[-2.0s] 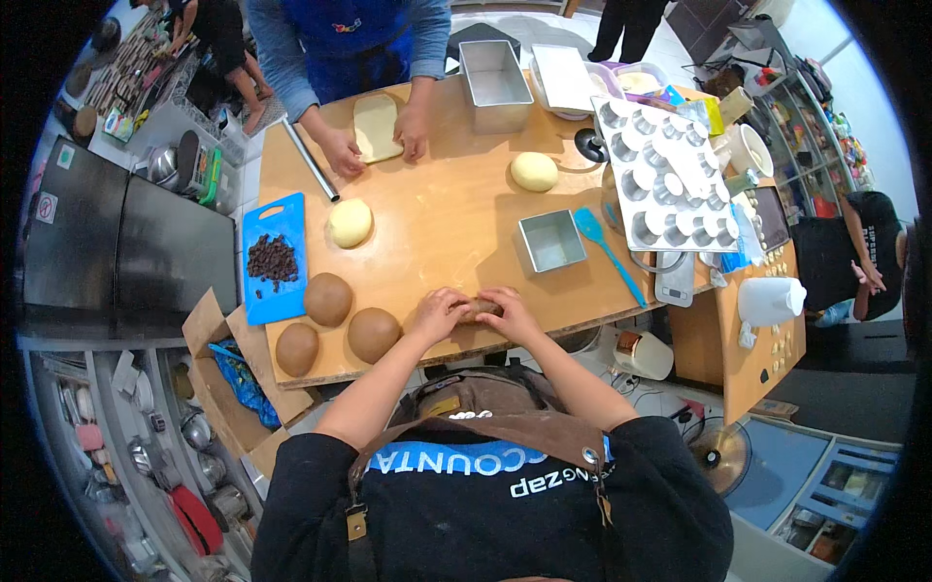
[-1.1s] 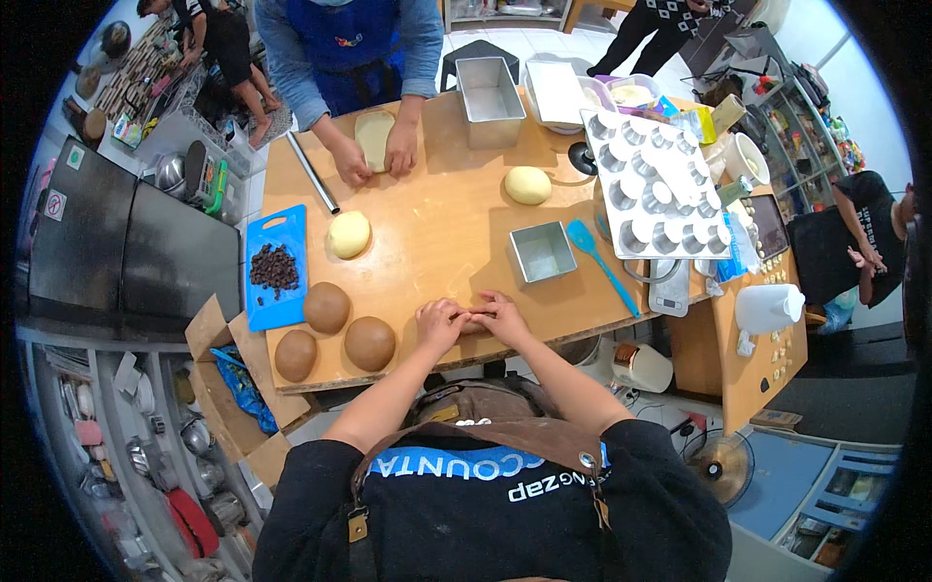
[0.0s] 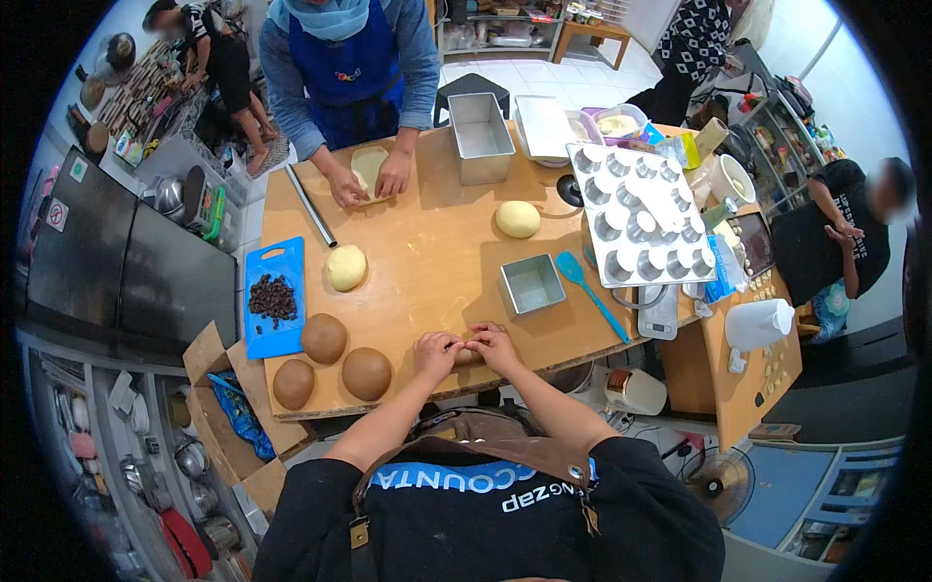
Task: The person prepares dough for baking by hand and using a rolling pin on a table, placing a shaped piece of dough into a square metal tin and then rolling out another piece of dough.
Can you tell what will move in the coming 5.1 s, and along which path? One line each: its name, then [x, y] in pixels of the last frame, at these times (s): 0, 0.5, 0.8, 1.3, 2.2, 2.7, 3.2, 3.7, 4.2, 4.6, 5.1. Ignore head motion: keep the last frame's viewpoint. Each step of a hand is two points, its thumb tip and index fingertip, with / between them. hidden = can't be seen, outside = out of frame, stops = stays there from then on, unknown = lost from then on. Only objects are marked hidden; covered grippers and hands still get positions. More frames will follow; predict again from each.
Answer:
left hand: [463, 345]/[460, 344] [458, 348]/[455, 344] [447, 348]/[444, 342] [449, 348]/[446, 345] [445, 342]/[444, 342] [437, 336]/[436, 322] [454, 364]/[438, 336] [452, 344]/[449, 336] [463, 340]/[458, 340] [467, 338]/[461, 339] [460, 333]/[454, 334]
right hand: [467, 347]/[466, 343] [470, 347]/[466, 341] [469, 347]/[465, 337] [461, 345]/[459, 339] [470, 342]/[465, 332] [470, 342]/[476, 319] [467, 361]/[480, 329] [472, 342]/[471, 337] stops

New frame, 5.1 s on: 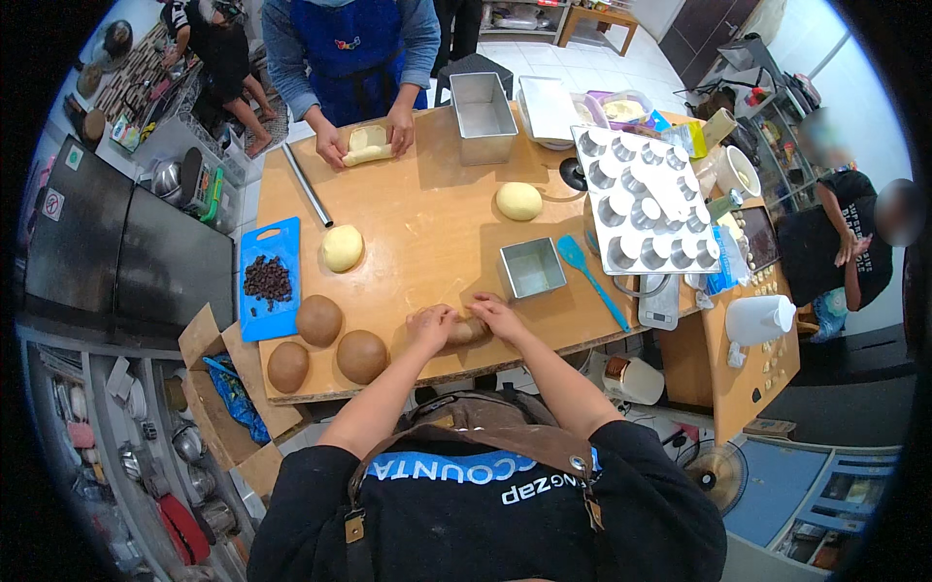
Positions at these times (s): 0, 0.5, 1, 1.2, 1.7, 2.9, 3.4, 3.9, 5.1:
left hand: [458, 316]/[452, 316] [453, 319]/[449, 318] [451, 322]/[444, 322] [448, 320]/[443, 320] [436, 321]/[435, 323] [452, 322]/[448, 320] [454, 319]/[447, 318] [434, 321]/[435, 319] [441, 325]/[429, 315]
right hand: [467, 313]/[467, 314] [464, 316]/[466, 315] [454, 323]/[457, 317] [456, 322]/[460, 316] [458, 320]/[461, 318] [461, 323]/[463, 312] [466, 313]/[471, 310] [474, 322]/[472, 306] [472, 335]/[484, 307]

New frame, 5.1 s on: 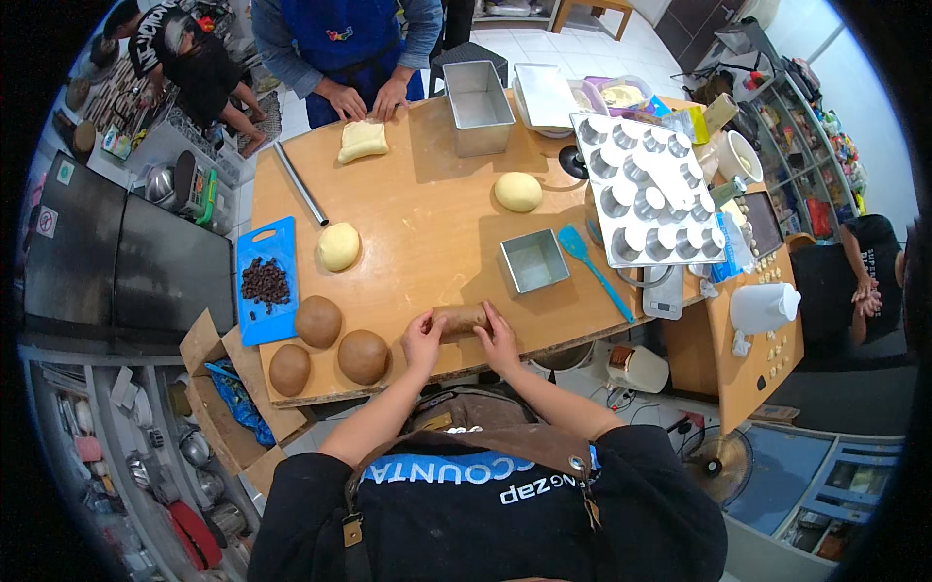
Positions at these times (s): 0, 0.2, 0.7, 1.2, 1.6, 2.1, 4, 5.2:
brown dough log: [460, 317] [463, 313] [462, 313] [460, 306] [458, 310] [459, 308] [437, 309] [540, 281]
small square metal tin: [534, 263] [534, 263] [534, 263] [534, 263] [534, 263] [534, 263] [534, 263] [528, 288]
left hand: [444, 321]/[432, 311] [449, 313]/[442, 310] [444, 306]/[438, 312] [458, 326]/[448, 287] [449, 334]/[446, 294] [445, 319]/[423, 300] [439, 331]/[429, 291] [506, 308]/[507, 295]
right hand: [476, 331]/[487, 302] [476, 320]/[488, 297] [479, 307]/[486, 296] [456, 329]/[469, 280] [464, 333]/[462, 282] [476, 316]/[489, 295] [459, 334]/[429, 290] [537, 278]/[537, 255]

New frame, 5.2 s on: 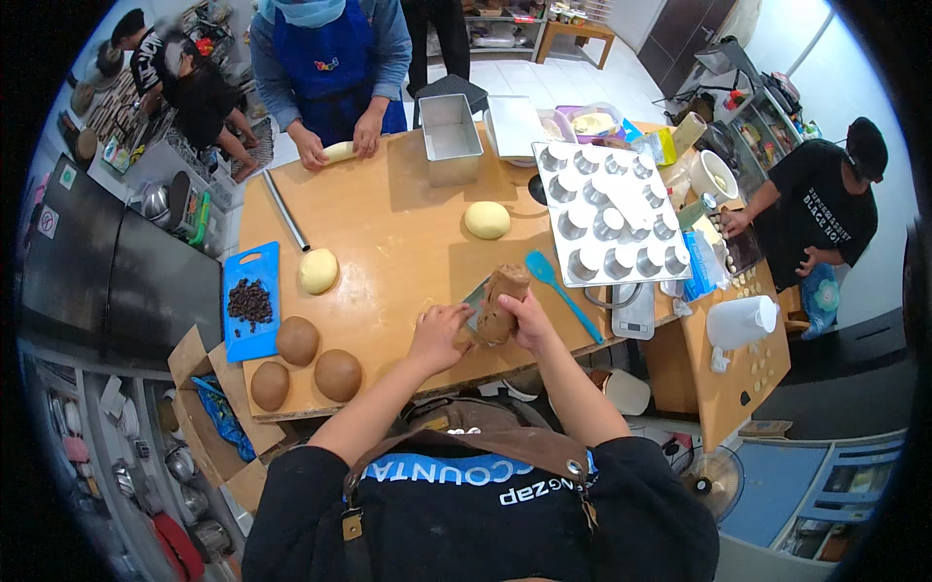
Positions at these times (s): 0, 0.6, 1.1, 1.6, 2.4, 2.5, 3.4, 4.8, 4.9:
left hand: [470, 329]/[470, 317] [465, 305]/[462, 296] [475, 308]/[474, 297] [476, 309]/[473, 302] [477, 307]/[473, 296] [477, 307]/[473, 297] [470, 333]/[464, 321] [485, 338]/[471, 308] [481, 329]/[467, 299]
right hand: [498, 299]/[498, 278] [478, 304]/[489, 268] [483, 308]/[492, 267] [476, 316]/[489, 269] [471, 327]/[479, 275] [471, 328]/[479, 275] [509, 302]/[499, 257] [528, 283]/[512, 259] [525, 279]/[513, 257]

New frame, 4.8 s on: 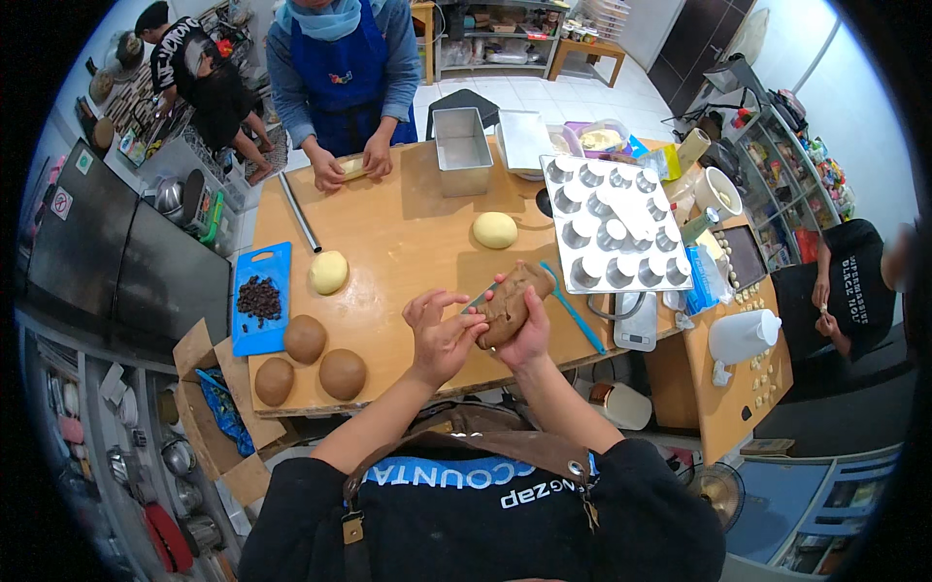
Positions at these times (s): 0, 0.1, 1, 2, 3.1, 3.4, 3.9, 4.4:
brown dough log: [511, 304] [512, 299] [489, 310] [500, 330] stops
left hand: [489, 340]/[476, 310] [485, 332]/[472, 301] [476, 336]/[471, 327] [492, 321]/[486, 321] [492, 335]/[489, 308] [491, 335]/[489, 309] [497, 338]/[497, 333] [500, 332]/[513, 324]
right hand: [532, 289]/[518, 267] [530, 285]/[518, 265] [489, 327]/[499, 300] [498, 349]/[511, 353] [524, 340]/[522, 329] stops

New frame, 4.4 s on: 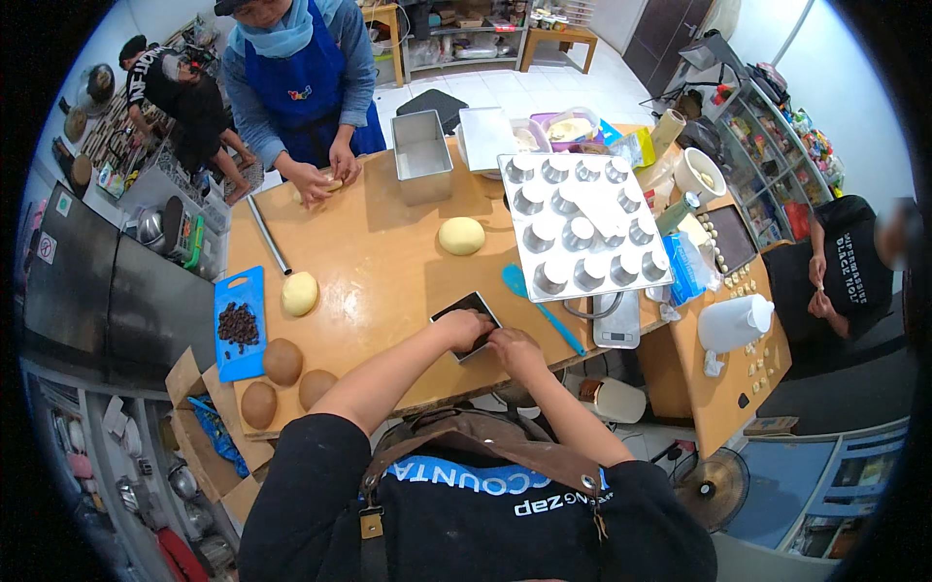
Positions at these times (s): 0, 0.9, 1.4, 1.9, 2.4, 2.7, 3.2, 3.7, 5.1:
left hand: [475, 340]/[488, 330] [466, 349]/[486, 334] [456, 345]/[461, 339] [462, 350]/[463, 351] [460, 339]/[463, 333] [462, 338]/[471, 328] [471, 341]/[483, 335] [464, 342]/[469, 332] [462, 338]/[467, 334]

